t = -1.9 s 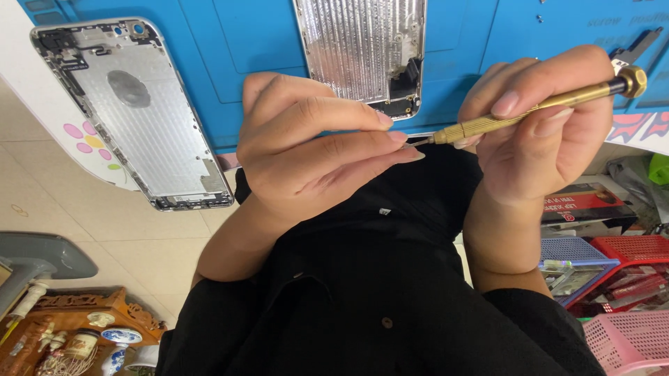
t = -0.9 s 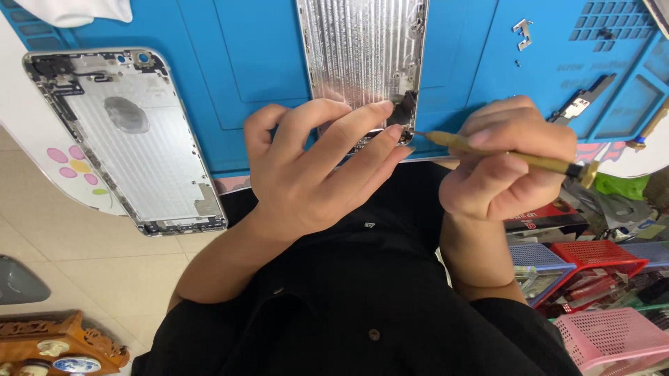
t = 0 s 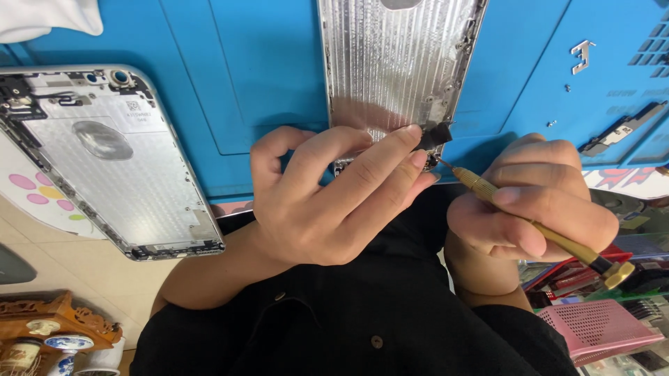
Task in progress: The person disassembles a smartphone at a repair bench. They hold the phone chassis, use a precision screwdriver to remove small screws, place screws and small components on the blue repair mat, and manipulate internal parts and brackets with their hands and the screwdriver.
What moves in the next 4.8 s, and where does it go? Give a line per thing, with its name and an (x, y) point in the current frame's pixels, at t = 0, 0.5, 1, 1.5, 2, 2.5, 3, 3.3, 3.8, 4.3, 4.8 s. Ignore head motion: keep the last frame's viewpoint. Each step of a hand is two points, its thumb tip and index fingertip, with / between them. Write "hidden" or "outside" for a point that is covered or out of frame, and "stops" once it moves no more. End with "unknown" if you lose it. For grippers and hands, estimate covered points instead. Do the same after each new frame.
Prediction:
gold precision screwdriver: (528, 219) (515, 236) (482, 269) (494, 239) (468, 277) (571, 256) (666, 236) (662, 225) outside outside outside
small black phone component: outside outside outside outside outside outside outside outside outside outside (653, 77)
left hand: (423, 176)/(412, 153) (415, 178)/(411, 165) (402, 202)/(401, 193) (403, 203)/(400, 189) (406, 198)/(394, 188) (399, 199)/(405, 185) (413, 198)/(405, 187) (410, 186)/(410, 173) (420, 198)/(404, 177) (411, 199)/(405, 191) (410, 201)/(391, 188)
right hand: (519, 241)/(534, 192) (459, 237)/(488, 204) (449, 246)/(481, 263) (470, 234)/(505, 239) (432, 260)/(465, 248) (525, 257)/(530, 251) outside outside outside outside outside

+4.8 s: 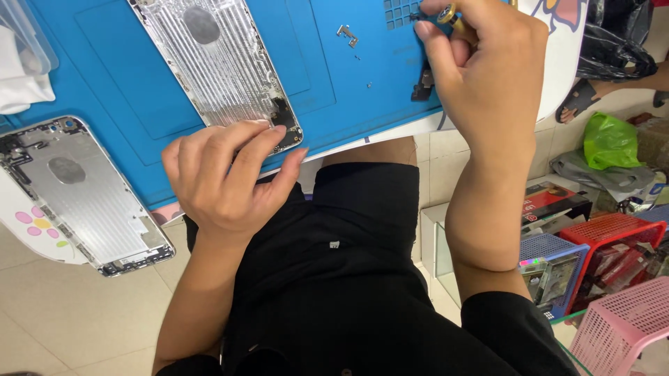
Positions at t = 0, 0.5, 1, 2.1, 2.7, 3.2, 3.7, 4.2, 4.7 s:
gold precision screwdriver: (452, 18) (404, 152) (360, 309) (335, 237) (301, 177) (290, 167) (282, 172) (288, 174) (292, 176)
small black phone component: (415, 16) hidden hidden (293, 228) (273, 161) (263, 158) (256, 153) (258, 150) (252, 152)
left hand: (304, 145)/(278, 132) (320, 178)/(288, 156) (330, 315)/(312, 298) (288, 233)/(268, 217) (265, 199)/(261, 183) (271, 200)/(255, 169) (269, 200)/(248, 162) (267, 197)/(247, 158) (269, 194)/(246, 158)
right hand: (429, 24)/(433, 14) (362, 144)/(370, 138) (337, 292)/(338, 290) (304, 220)/(305, 214) (284, 163)/(280, 157) (287, 163)/(269, 151) (290, 163)/(264, 148) (290, 155)/(267, 145) (295, 170)/(268, 152)

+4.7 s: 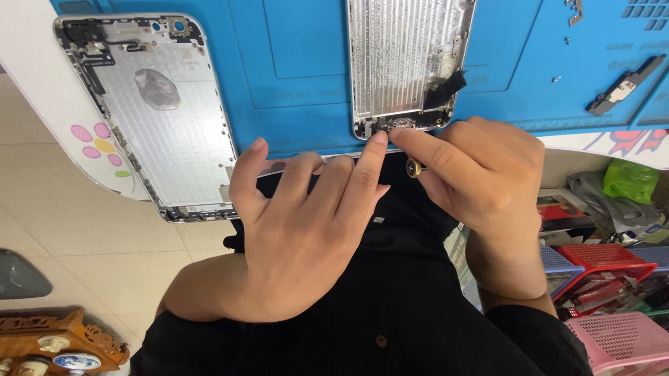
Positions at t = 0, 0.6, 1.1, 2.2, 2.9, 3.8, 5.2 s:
gold precision screwdriver: (414, 167) (418, 168) (420, 165) (428, 171) (560, 128) (651, 168) (651, 95)
left hand: (384, 183)/(374, 133) (362, 193)/(356, 135) (370, 191)/(364, 142) (413, 216)/(405, 206) (483, 205)/(473, 181) (481, 180)/(482, 144) (481, 175)/(483, 156)
right hand: (412, 158)/(400, 132) (419, 148)/(395, 129) (419, 149)/(402, 135) (423, 150)/(416, 139) (558, 123)/(575, 62) (625, 124)/(611, 104) (611, 146)/(589, 100)

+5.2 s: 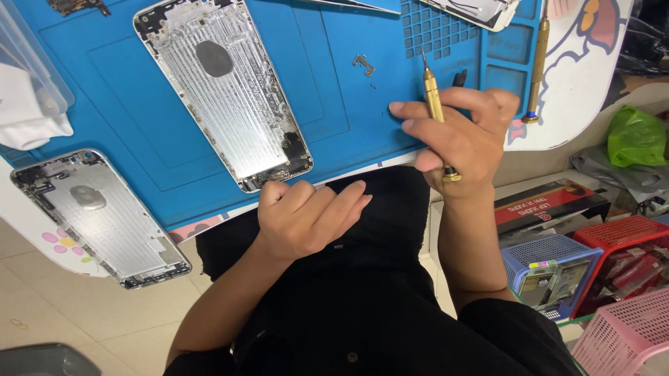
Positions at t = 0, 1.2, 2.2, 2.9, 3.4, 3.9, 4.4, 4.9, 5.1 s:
gold precision screwdriver: (437, 115) (480, 118) (483, 144) (449, 313) (446, 313) (450, 298) (446, 333) stops
left hand: (364, 195)/(357, 180) (361, 182)/(357, 170) (366, 208)/(359, 196) (379, 349)/(354, 337) (370, 340)/(351, 329) (365, 313)/(354, 308) (367, 341)/(346, 338) (372, 348)/(348, 339) (371, 355)/(348, 336)
right hand: (412, 161)/(410, 123) (484, 125)/(458, 107) (493, 159)/(464, 129) (502, 345)/(442, 295) (493, 350)/(437, 294) (494, 335)/(438, 284) (483, 374)/(435, 313) (485, 373)/(437, 311) (485, 368)/(440, 309)

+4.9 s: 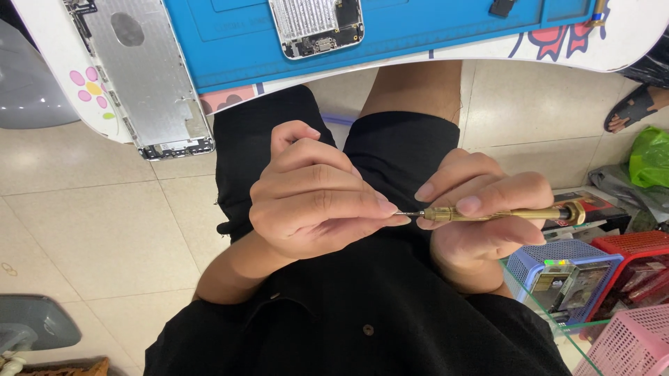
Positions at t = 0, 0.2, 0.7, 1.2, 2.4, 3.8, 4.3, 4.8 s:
gold precision screwdriver: (489, 214) (488, 216) (488, 215) (489, 197) (388, 42) (397, 44) (399, 44) (389, 47)
left hand: (406, 227)/(384, 205) (403, 234)/(383, 203) (402, 231)/(382, 201) (376, 201)/(349, 158) (298, 55)/(306, 25) (309, 69)/(301, 57) (313, 69)/(303, 49) (313, 67)/(296, 32)
right hand: (534, 246)/(477, 200) (532, 247)/(479, 202) (535, 244)/(477, 199) (549, 227)/(483, 184) (357, 44)/(377, 42) (363, 47)/(385, 42) (364, 44)/(379, 42) (353, 47)/(370, 45)

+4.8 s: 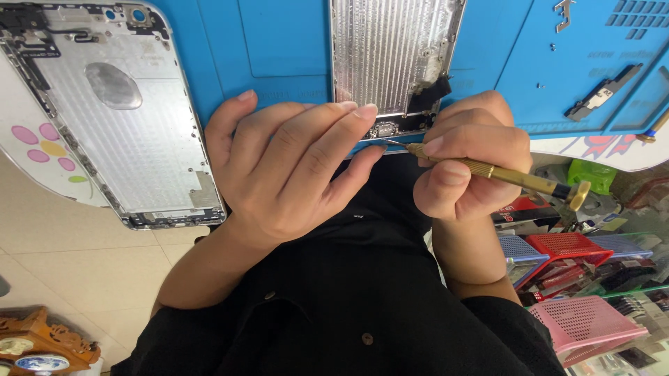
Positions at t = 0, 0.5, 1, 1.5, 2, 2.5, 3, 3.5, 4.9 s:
gold precision screwdriver: (486, 170) (470, 169) (465, 167) (444, 187) (425, 197) (402, 184) (389, 181) (383, 197) (639, 147)
left hand: (369, 143)/(362, 107) (366, 141)/(360, 122) (364, 140)/(354, 123) (353, 145)/(351, 128) (351, 151)/(353, 134) (354, 151)/(348, 139) (351, 154)/(351, 136) (356, 149)/(347, 138) (382, 174)/(384, 165)
right hand: (446, 168)/(449, 137) (426, 160)/(433, 135) (419, 160)/(432, 134) (374, 158)/(397, 146) (386, 179)/(470, 152) (402, 190)/(426, 201) (401, 202)/(426, 210) (364, 221)/(388, 183) (639, 134)/(637, 124)

